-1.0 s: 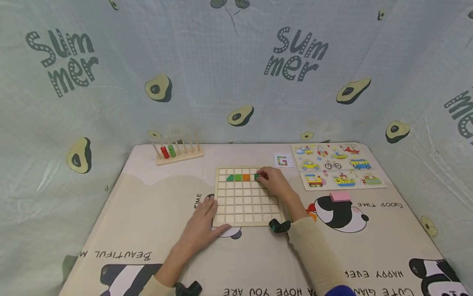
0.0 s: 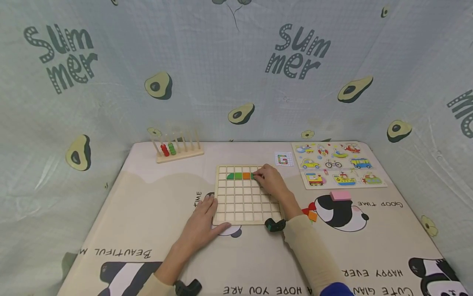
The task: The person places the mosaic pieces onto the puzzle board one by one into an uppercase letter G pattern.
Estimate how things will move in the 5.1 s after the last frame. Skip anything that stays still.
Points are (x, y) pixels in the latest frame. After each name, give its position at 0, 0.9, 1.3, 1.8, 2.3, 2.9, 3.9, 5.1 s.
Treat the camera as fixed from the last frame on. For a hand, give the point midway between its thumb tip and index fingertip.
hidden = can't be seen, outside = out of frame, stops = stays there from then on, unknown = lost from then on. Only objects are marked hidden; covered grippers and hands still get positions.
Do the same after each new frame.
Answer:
light green square piece: hidden hidden (296, 213) (296, 213) (296, 213) (294, 212) (288, 199) (252, 182)
right hand: (251, 176) (255, 175) (267, 176) (282, 184) (289, 200) (291, 212) (285, 199) (250, 182)

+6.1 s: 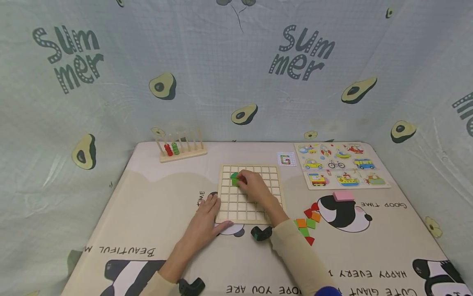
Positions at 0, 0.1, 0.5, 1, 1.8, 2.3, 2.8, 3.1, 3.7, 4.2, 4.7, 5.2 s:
right hand: (233, 181) (232, 181) (232, 180) (232, 181) (244, 179) (254, 180) (264, 183) (275, 186) (285, 198) (293, 210) (295, 220) (296, 223)

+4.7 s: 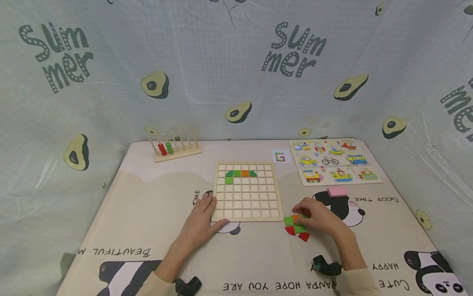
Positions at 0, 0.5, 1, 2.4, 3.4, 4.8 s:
orange square piece: (296, 219) (296, 218) (296, 211) (264, 187) (238, 184) (228, 187)
right hand: (290, 217) (291, 220) (291, 213) (261, 188) (236, 183) (226, 188)

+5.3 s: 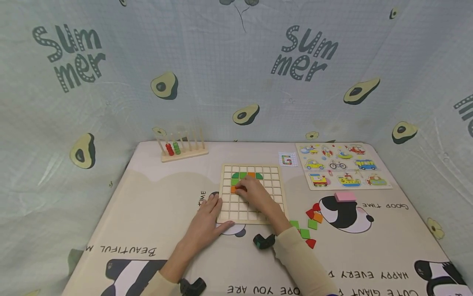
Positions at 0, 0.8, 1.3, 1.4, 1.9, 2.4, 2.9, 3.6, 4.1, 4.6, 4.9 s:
light green square piece: (294, 224) (294, 224) (294, 224) (294, 224) (294, 224) (294, 224) (294, 224) (294, 225) (285, 212) (266, 204) (256, 199)
right hand: (232, 190) (247, 187) (264, 190) (267, 191) (278, 200) (285, 212) (287, 225) (290, 227) (283, 212) (263, 203) (254, 199)

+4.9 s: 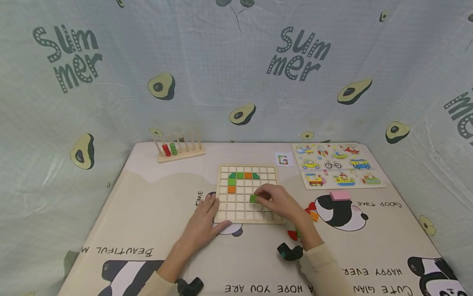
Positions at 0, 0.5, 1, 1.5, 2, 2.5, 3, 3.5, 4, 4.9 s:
light green square piece: (253, 199) (240, 197) (233, 196) stops
right hand: (252, 199) (238, 196) (231, 195) (229, 195) (229, 196) (230, 197) (241, 194) (257, 192) (273, 193) (298, 197)

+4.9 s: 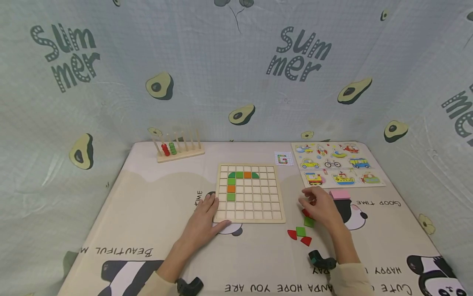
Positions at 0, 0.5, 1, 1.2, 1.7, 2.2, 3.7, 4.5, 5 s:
red quarter-circle piece: (311, 205) (311, 205) (310, 204) (309, 204) (309, 201) (305, 196) (256, 193) (237, 199) (230, 203)
right hand: (298, 196) (306, 200) (306, 203) (305, 202) (301, 202) (299, 199) (254, 192) (234, 200) (228, 203)

